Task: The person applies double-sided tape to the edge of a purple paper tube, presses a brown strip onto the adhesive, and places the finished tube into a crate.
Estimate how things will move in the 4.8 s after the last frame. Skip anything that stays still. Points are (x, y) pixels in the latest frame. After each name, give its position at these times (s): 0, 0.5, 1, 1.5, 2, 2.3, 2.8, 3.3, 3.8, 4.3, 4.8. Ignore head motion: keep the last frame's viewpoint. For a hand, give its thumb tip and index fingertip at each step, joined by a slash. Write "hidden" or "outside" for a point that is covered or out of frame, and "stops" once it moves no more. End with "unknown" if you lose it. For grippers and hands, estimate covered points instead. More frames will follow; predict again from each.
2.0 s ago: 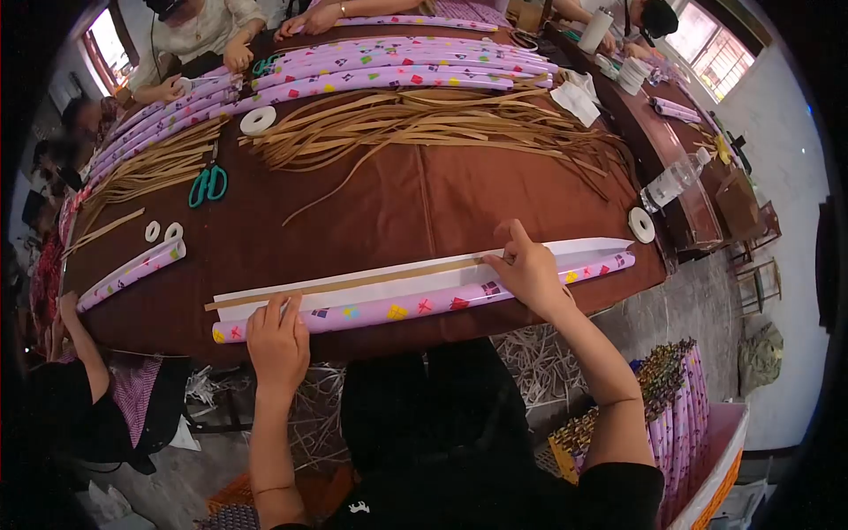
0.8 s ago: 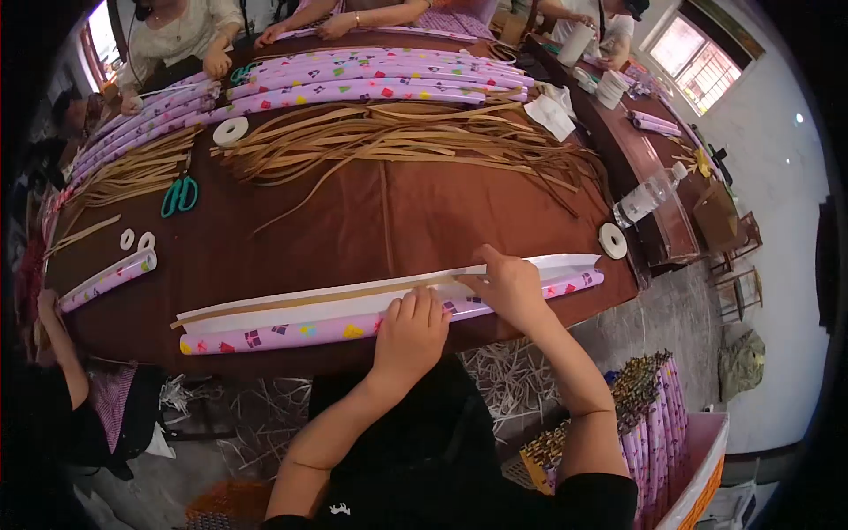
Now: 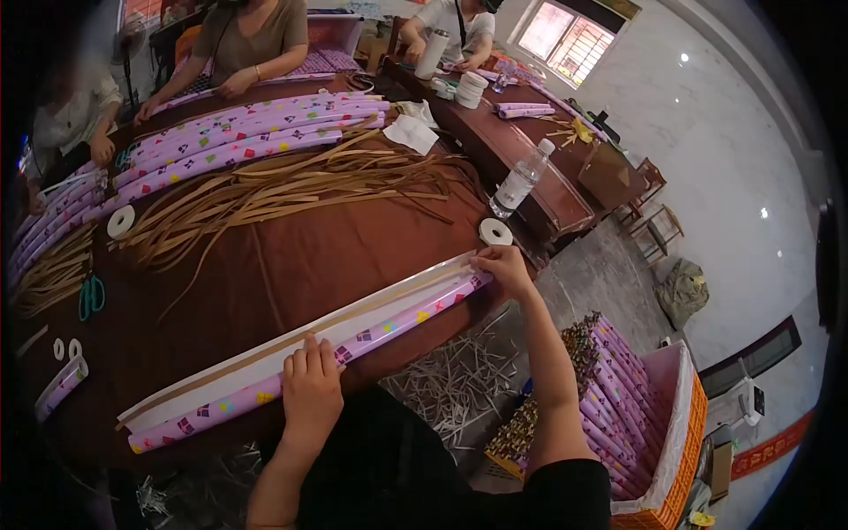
purple patterned paper tube: (334, 351) (333, 351) (333, 353) (317, 357) (305, 354) (321, 340) (326, 338) (328, 340) (315, 335) (262, 361) (267, 361)
long brown strip: (322, 331) (322, 329) (320, 329) (306, 336) (295, 333) (313, 322) (319, 317) (323, 324) (308, 317) (250, 347) (254, 351)
left hand: (338, 368)/(323, 343) (339, 367)/(324, 343) (340, 368)/(323, 342) (341, 369)/(323, 341) (339, 365)/(325, 342) (336, 363)/(326, 338) (333, 362)/(323, 337) (335, 360)/(324, 337) (332, 353)/(319, 325) (323, 364)/(318, 354) (325, 366)/(319, 353)
right hand: (474, 261)/(476, 262) (464, 261)/(471, 259) (479, 252)/(488, 239) (381, 309)/(367, 278) (356, 314)/(362, 303) (353, 312)/(359, 302) (357, 313)/(348, 291) (355, 352)/(357, 328) (349, 326)/(339, 284) (350, 325)/(351, 317) (354, 336)/(342, 327)

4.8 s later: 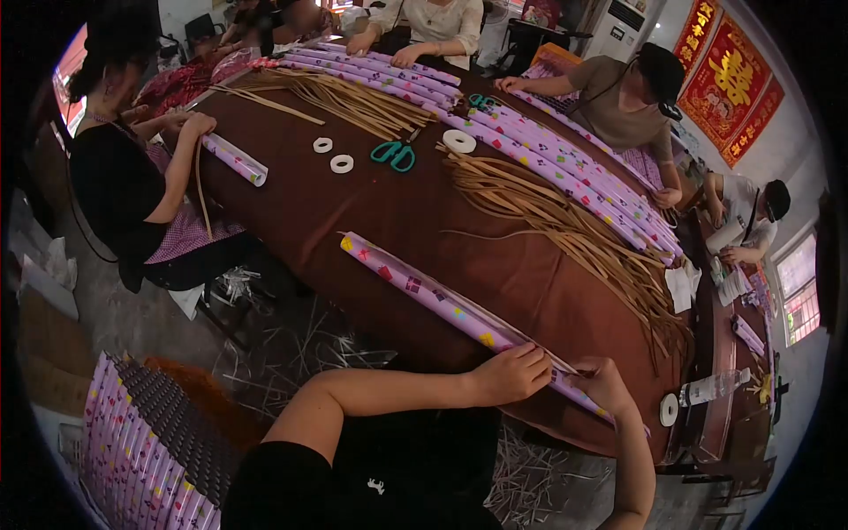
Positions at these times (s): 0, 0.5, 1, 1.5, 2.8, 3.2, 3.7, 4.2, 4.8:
purple patterned paper tube: (501, 338) (502, 339) (538, 362) (555, 371) (549, 357) (549, 356) (535, 349) (536, 350) (560, 359)
left hand: (536, 380)/(542, 370) (533, 372)/(554, 349) (528, 365)/(546, 348) (528, 363)/(547, 348) (537, 358)/(554, 336) (539, 360)/(557, 335) (542, 361)/(560, 337) (549, 360)/(560, 339) (547, 354)/(555, 328)
right hand: (567, 382)/(565, 369) (572, 393)/(561, 370) (556, 393)/(563, 368) (565, 405)/(584, 381) (650, 419)/(645, 421) (649, 417)/(643, 423) (647, 417)/(642, 427) (647, 421)/(643, 435) (540, 392)/(573, 355)

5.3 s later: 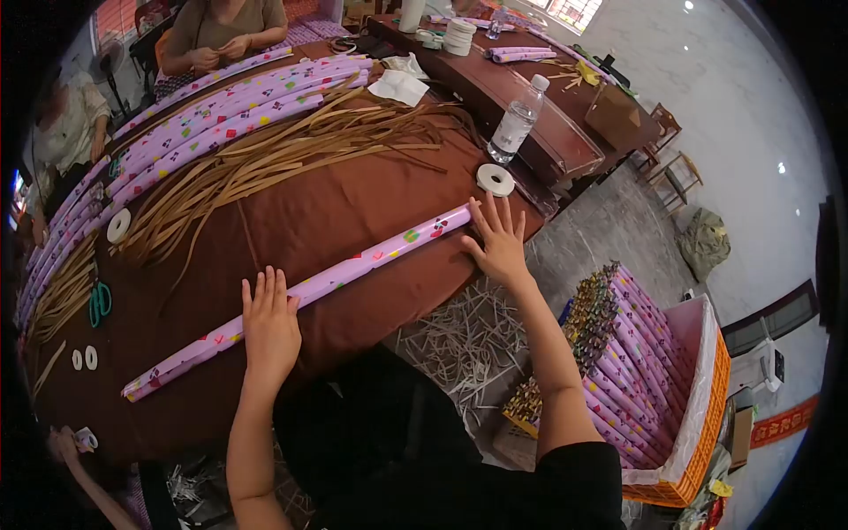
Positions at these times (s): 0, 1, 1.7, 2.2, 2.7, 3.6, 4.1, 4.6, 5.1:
purple patterned paper tube: (307, 291) (305, 292) (276, 310) (262, 317) (277, 310) (281, 304) (270, 305) (287, 299) (276, 303)
left hand: (291, 297)/(275, 273) (288, 295)/(275, 272) (318, 266)/(288, 252) (174, 348)/(156, 337) (108, 403)/(87, 398) (173, 356)/(169, 331) stops
right hand: (458, 240)/(472, 199) (474, 213)/(498, 188) (371, 239)/(377, 207) (378, 237)/(380, 207) (376, 238)/(379, 210) (229, 373)/(218, 317) (362, 275)/(382, 221) (284, 339)/(280, 280) (446, 224)/(473, 187)

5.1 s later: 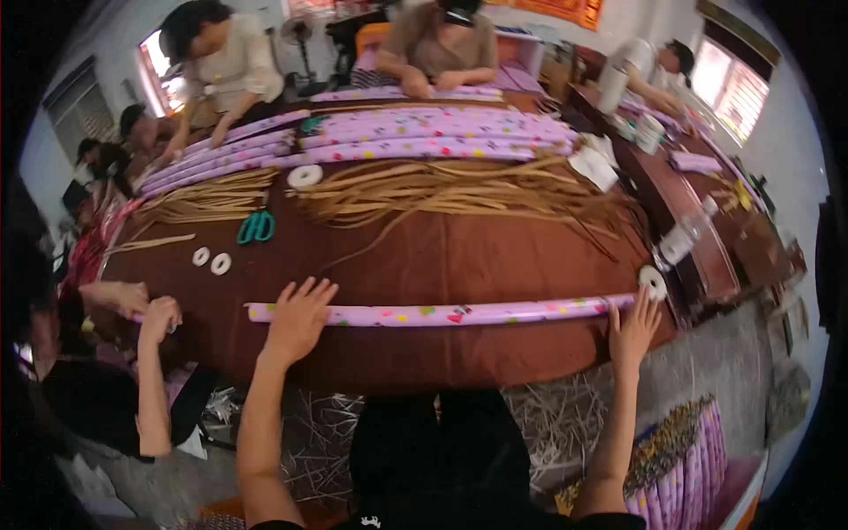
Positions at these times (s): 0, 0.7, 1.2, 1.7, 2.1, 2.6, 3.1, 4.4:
purple patterned paper tube: (453, 314) (449, 346) (471, 354) (508, 389) (490, 356) (534, 314) (563, 319) (569, 331)
left hand: (327, 309)/(332, 287) (380, 352)/(364, 319) (427, 362)/(443, 344) (465, 400)/(468, 389) (452, 347)/(467, 325) (381, 228)/(400, 199) (366, 222)/(384, 201) (437, 272)/(450, 252)
right hand: (607, 308)/(638, 285) (607, 390)/(623, 367) (572, 426)/(587, 412) (550, 442)/(567, 423) (583, 432)/(597, 416) (670, 398)/(689, 387) (682, 386)/(704, 374) (665, 382)/(690, 367)

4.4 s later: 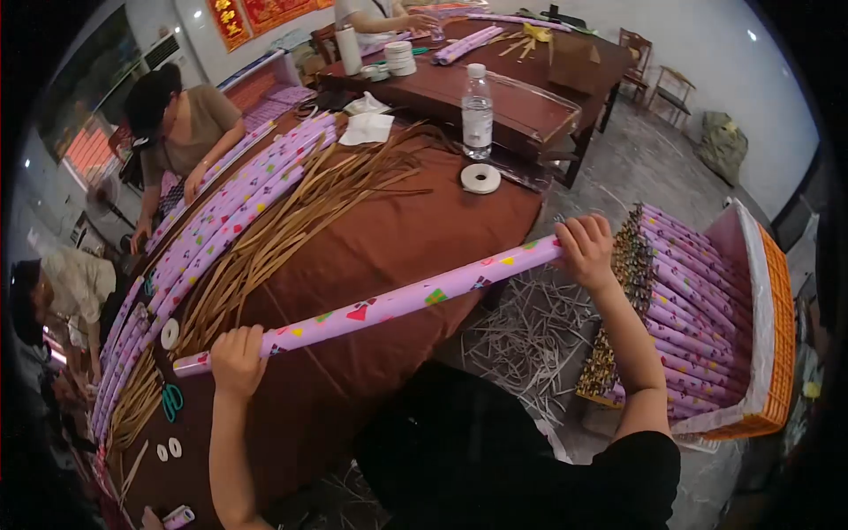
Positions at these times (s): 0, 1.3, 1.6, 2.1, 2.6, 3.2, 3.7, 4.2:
purple patterned paper tube: (391, 305) (407, 318) (387, 329) (310, 346) (308, 264) (469, 149) (650, 280) (713, 280)
left hand: (267, 344)/(259, 324) (226, 365)/(208, 348) (226, 364)/(219, 344) (173, 300)/(169, 273) (224, 246)/(256, 214) (398, 287)/(398, 262) (382, 289)/(394, 289) (384, 289)/(396, 291)
right hand: (545, 256)/(557, 225) (561, 279)/(589, 245) (557, 294)/(562, 255) (505, 388)/(497, 369) (485, 415)/(477, 400) (492, 372)/(493, 367) (608, 290)/(597, 297) (685, 247)/(687, 255)

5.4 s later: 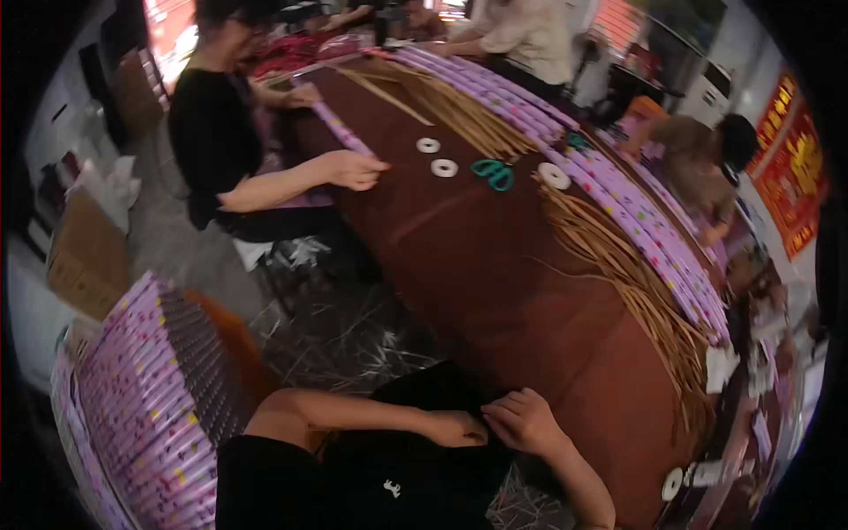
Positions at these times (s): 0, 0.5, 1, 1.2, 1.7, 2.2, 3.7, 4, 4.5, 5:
purple patterned paper tube: hidden hidden hidden hidden (179, 366) (224, 315) (595, 441) stops
left hand: (476, 444)/(475, 446) (445, 424)/(445, 425) (188, 424)/(187, 412) (186, 437)/(182, 422) (223, 323)/(220, 317) (425, 427)/(428, 404) (535, 403)/(555, 389) (539, 395)/(558, 379) (537, 398)/(557, 382) (537, 401)/(554, 386)
right hand: (495, 421)/(490, 406) (453, 418)/(447, 392) (448, 417)/(442, 387) (449, 417)/(443, 388) (448, 417)/(443, 387) (441, 372)/(432, 349) (555, 405)/(564, 400) (564, 439)/(589, 428) (640, 451)/(658, 443) (661, 486)/(670, 485)

